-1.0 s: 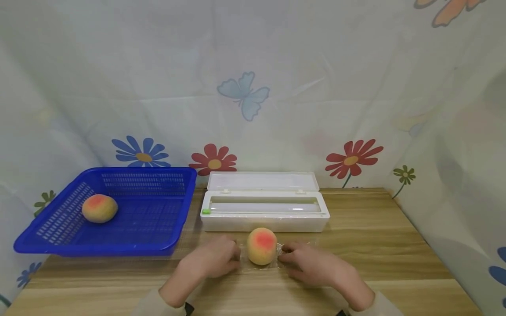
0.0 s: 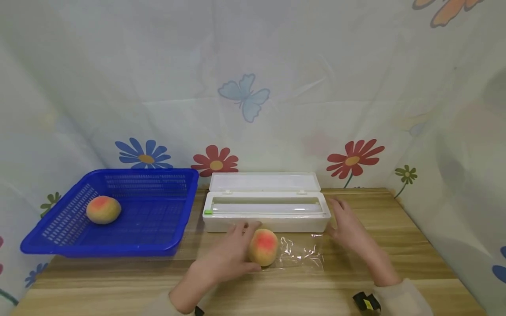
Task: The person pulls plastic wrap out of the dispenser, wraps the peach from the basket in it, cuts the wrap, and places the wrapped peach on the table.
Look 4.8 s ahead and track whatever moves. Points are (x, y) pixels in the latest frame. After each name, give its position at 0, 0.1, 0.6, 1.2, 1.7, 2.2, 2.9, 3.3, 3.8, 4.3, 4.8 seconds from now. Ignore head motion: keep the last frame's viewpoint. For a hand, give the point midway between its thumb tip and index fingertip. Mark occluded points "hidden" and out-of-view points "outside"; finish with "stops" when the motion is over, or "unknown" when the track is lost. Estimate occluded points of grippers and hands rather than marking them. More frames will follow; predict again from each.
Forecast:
right hand: (328, 210) (328, 211) (325, 212) (323, 214) (290, 263) (290, 261) (288, 253) (297, 233) (324, 210) (320, 211) (319, 211)

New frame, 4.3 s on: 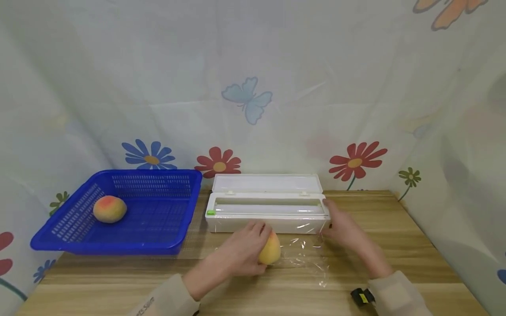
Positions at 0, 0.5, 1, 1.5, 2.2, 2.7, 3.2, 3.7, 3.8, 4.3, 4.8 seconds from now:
yellow-pink peach: (266, 248) (269, 246) (271, 250) (271, 251) (273, 260) (274, 267) (270, 269) (270, 267) stops
left hand: (272, 245) (273, 243) (274, 247) (274, 249) (276, 258) (277, 265) (274, 265) stops

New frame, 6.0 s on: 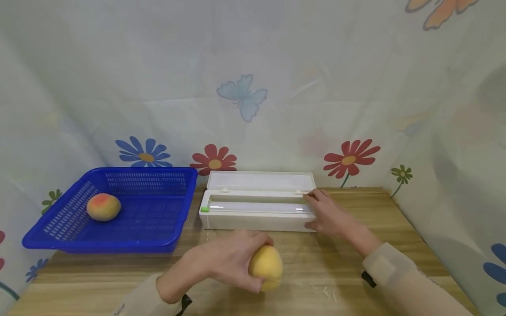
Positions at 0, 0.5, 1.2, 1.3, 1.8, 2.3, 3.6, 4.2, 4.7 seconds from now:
yellow-pink peach: (266, 268) (264, 276) (264, 286) (264, 287) (264, 295) (262, 296) (259, 279) (260, 273) (262, 271)
left hand: (270, 261) (268, 269) (269, 280) (269, 282) (269, 291) (269, 287) (265, 266) (266, 262) (267, 260)

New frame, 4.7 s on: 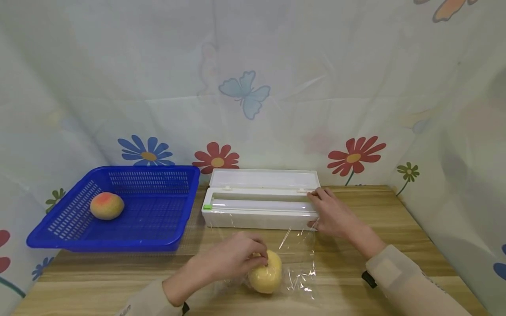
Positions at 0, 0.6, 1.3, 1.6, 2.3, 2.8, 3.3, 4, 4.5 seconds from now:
yellow-pink peach: (265, 271) (266, 270) (264, 261) (263, 258) (262, 248) (263, 243) (263, 241) (264, 246) (266, 254)
clear plastic wrap sheet: (270, 252) (270, 252) (271, 247) (271, 246) (275, 245) (275, 242) (276, 243) (272, 240) (269, 242)
left hand: (271, 259) (269, 269) (271, 258) (269, 254) (269, 242) (268, 244) (269, 240) (268, 245) (271, 253)

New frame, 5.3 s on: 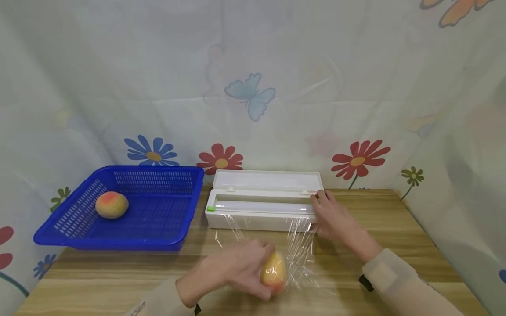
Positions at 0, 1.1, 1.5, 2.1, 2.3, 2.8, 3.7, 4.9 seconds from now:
yellow-pink peach: (270, 273) (271, 297) (273, 305) (274, 309) (273, 309) (272, 306) (270, 292) (268, 280)
clear plastic wrap sheet: (270, 252) (270, 259) (270, 261) (270, 263) (270, 263) (270, 263) (269, 260) (269, 256)
left hand: (276, 273) (278, 298) (275, 307) (275, 314) (278, 312) (280, 303) (276, 277) (274, 273)

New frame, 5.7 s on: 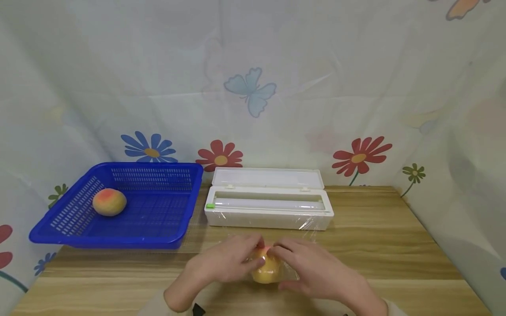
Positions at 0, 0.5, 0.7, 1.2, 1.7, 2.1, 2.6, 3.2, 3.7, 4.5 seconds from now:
yellow-pink peach: (266, 265) (266, 256) (267, 253) (266, 249) (267, 249) (267, 250) (267, 250) (271, 250) (269, 245) (271, 237)
clear plastic wrap sheet: (267, 248) (267, 246) (267, 246) (266, 245) (267, 246) (267, 247) (267, 247) (271, 246) (269, 240) (271, 231)
left hand: (269, 254) (262, 253) (258, 247) (251, 244) (248, 246) (244, 250) (243, 245) (264, 246) (269, 240) (271, 234)
right hand: (277, 267) (279, 258) (281, 254) (286, 245) (297, 250) (305, 257) (313, 248) (290, 244) (274, 239) (274, 222)

